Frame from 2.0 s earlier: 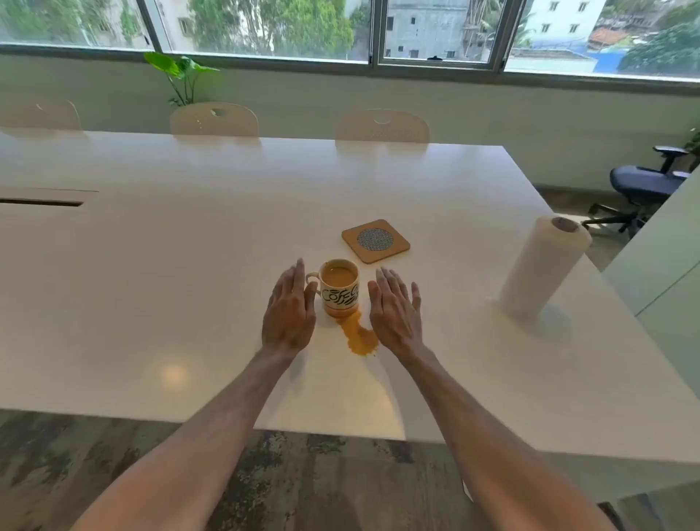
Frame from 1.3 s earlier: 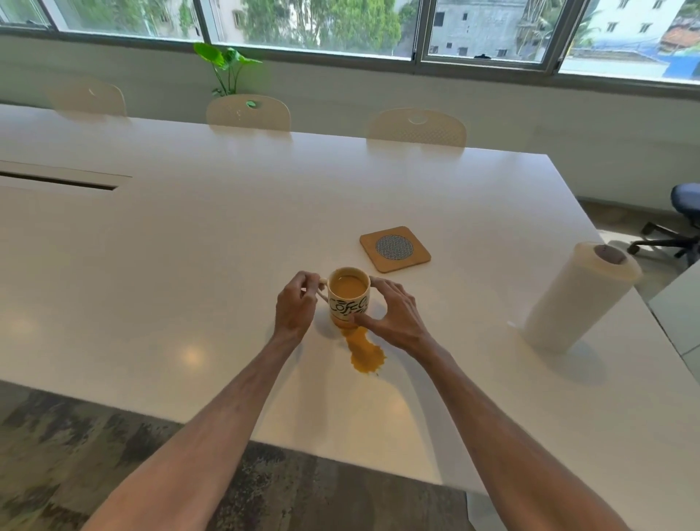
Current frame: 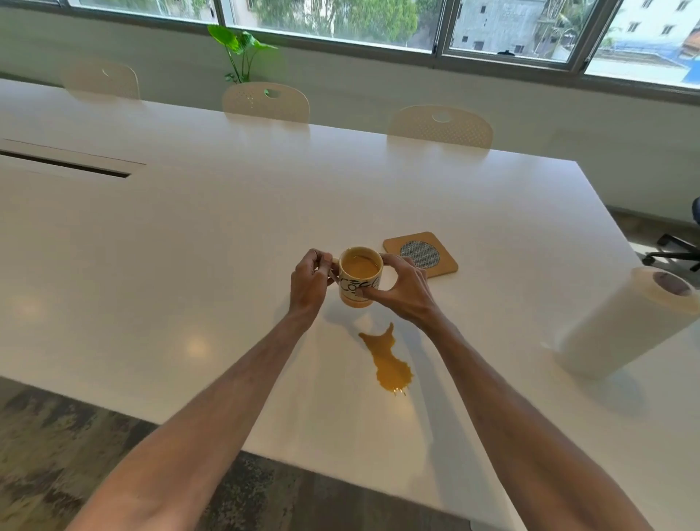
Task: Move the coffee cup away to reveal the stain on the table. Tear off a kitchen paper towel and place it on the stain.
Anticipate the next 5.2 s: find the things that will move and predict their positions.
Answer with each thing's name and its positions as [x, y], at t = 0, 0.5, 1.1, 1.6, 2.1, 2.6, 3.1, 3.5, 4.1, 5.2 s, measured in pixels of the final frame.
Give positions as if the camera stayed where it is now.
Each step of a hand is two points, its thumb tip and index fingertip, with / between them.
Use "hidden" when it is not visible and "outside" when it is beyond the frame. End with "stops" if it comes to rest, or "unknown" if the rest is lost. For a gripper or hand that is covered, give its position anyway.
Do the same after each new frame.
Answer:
patterned coffee mug: [360, 277] [355, 274] [352, 268] stops
left hand: [327, 257]/[333, 266] [322, 256]/[329, 265] [319, 251]/[326, 258] [316, 252]/[323, 259] [312, 243]/[312, 235] [450, 285]/[460, 267] [571, 323]/[618, 288] [608, 318]/[657, 283] [623, 311]/[620, 273] [695, 325]/[689, 281]
right hand: [359, 287]/[373, 257] [354, 284]/[367, 255] [353, 278]/[365, 249] [349, 277]/[362, 249] [377, 277]/[382, 255] [468, 333]/[452, 324] [637, 371]/[659, 368] [608, 321]/[686, 324] [641, 328]/[689, 333] outside

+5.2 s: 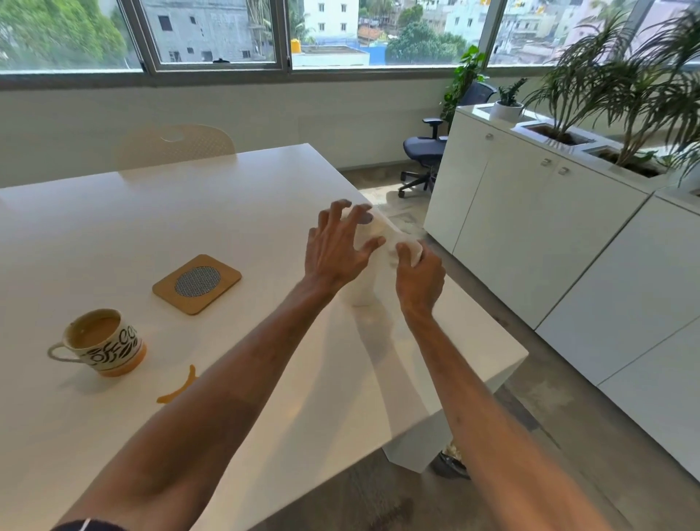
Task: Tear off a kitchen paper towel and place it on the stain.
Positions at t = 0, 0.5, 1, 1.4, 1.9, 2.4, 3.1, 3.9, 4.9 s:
white paper towel roll: [362, 263] [350, 265] [345, 262] [342, 262] [343, 266] [345, 266] [344, 265] [346, 265] [353, 260]
white paper towel sheet: [392, 257] [400, 277] [407, 273] [407, 266] [400, 271] [411, 268] [414, 278] [424, 292] [422, 308]
left hand: [380, 239]/[366, 212] [373, 234]/[357, 209] [373, 232]/[367, 210] [365, 232]/[363, 218] [367, 230]/[361, 219] [365, 241]/[363, 219] [365, 240]/[363, 218] [364, 240]/[363, 217] [381, 235]/[372, 209]
right hand: [405, 241]/[407, 247] [422, 245]/[422, 255] [435, 250]/[433, 252] [435, 235]/[447, 214] [370, 228]/[371, 231] [414, 248]/[408, 230] [426, 280]/[430, 270] [446, 302]/[456, 283] [463, 318]/[463, 302]

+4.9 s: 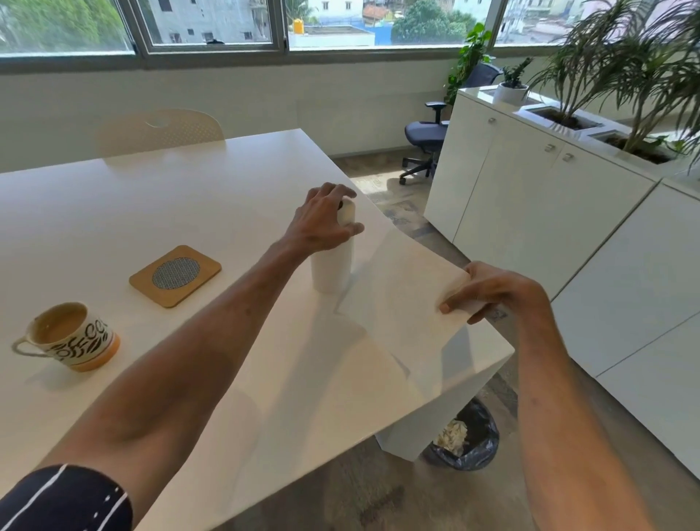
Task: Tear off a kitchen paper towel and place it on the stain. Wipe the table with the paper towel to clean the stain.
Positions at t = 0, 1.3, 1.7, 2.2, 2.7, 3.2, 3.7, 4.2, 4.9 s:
white paper towel sheet: [404, 303] [142, 319] [148, 397] [159, 399] [156, 399] [155, 400] [142, 394] [141, 385] [164, 390]
left hand: [360, 227]/[352, 199] [79, 363]/[69, 343] [70, 469]/[100, 440] [78, 442]/[95, 413] [126, 426]/[100, 389] [127, 424]/[101, 387] [128, 426]/[107, 379] [131, 410]/[120, 370] [96, 416]/[86, 372]
right hand: [445, 314]/[446, 297] [221, 295]/[188, 282] [236, 378]/[190, 367] [255, 365]/[206, 350] [191, 380]/[187, 349] [182, 372]/[178, 342] [140, 424]/[145, 361] [160, 410]/[129, 382] [128, 421]/[131, 380]

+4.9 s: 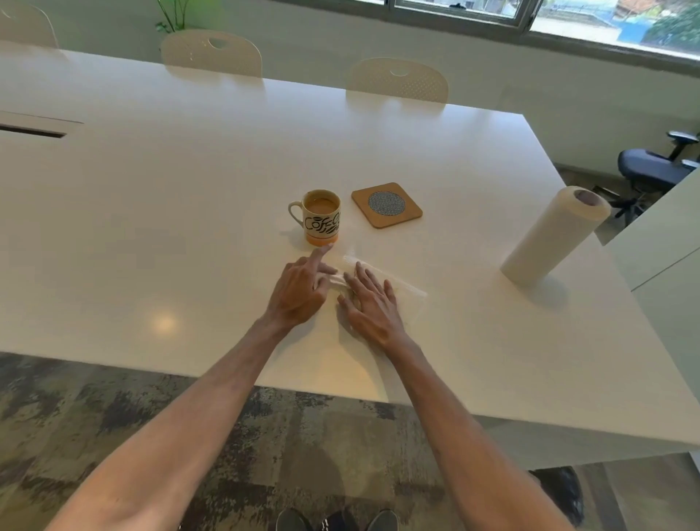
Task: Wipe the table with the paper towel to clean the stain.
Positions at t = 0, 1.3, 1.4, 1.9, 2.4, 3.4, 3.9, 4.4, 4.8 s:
white paper towel sheet: [369, 287] [371, 285] [370, 287] [373, 296] [410, 264] [405, 309] [414, 291] [354, 273] [355, 308]
left hand: [324, 279]/[330, 245] [339, 288]/[345, 267] [340, 291]/[345, 274] [363, 299]/[367, 289] [323, 283]/[332, 265] [318, 273]/[319, 259] [318, 272]/[320, 259] [317, 266]/[319, 257] [319, 266]/[313, 249]
right hand: [342, 294]/[348, 267] [369, 297]/[352, 272] [387, 287]/[377, 262] [379, 272]/[381, 290] [407, 268]/[410, 265] [404, 324]/[412, 295] [399, 295]/[423, 281] [336, 283]/[349, 260] [340, 325]/[348, 292]

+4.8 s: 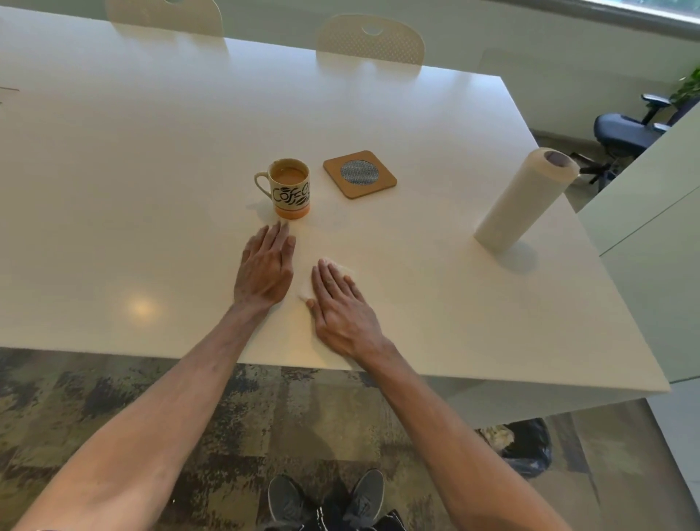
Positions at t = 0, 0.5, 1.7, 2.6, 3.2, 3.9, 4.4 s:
white paper towel sheet: [327, 280] [404, 275] [389, 298] [332, 242] [337, 293] [341, 296] [384, 316]
right hand: [312, 297]/[320, 265] [393, 284]/[407, 260] [379, 313]/[391, 282] [317, 252]/[332, 229] [327, 310]/[334, 276] [329, 312]/[340, 280] [378, 336]/[386, 302]

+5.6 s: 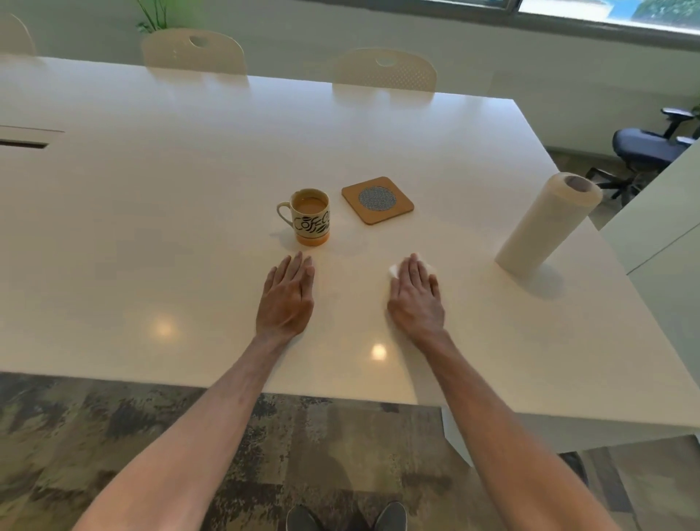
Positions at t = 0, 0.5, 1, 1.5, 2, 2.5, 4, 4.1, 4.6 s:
white paper towel sheet: [408, 270] [345, 260] [371, 317] [449, 324] [337, 323] [398, 283] [402, 272] [387, 271] [363, 289]
left hand: [307, 269]/[306, 254] [306, 267]/[304, 254] [307, 271]/[304, 256] [307, 268]/[306, 257] [307, 269]/[304, 257] [307, 274]/[304, 257] [303, 284]/[303, 257] stops
right hand: [398, 279]/[410, 259] [331, 272]/[341, 248] [365, 336]/[365, 303] [438, 340]/[449, 310] [325, 344]/[329, 310] [389, 295]/[398, 271] [386, 284]/[389, 256] [380, 290]/[376, 259] [380, 288]/[369, 289]

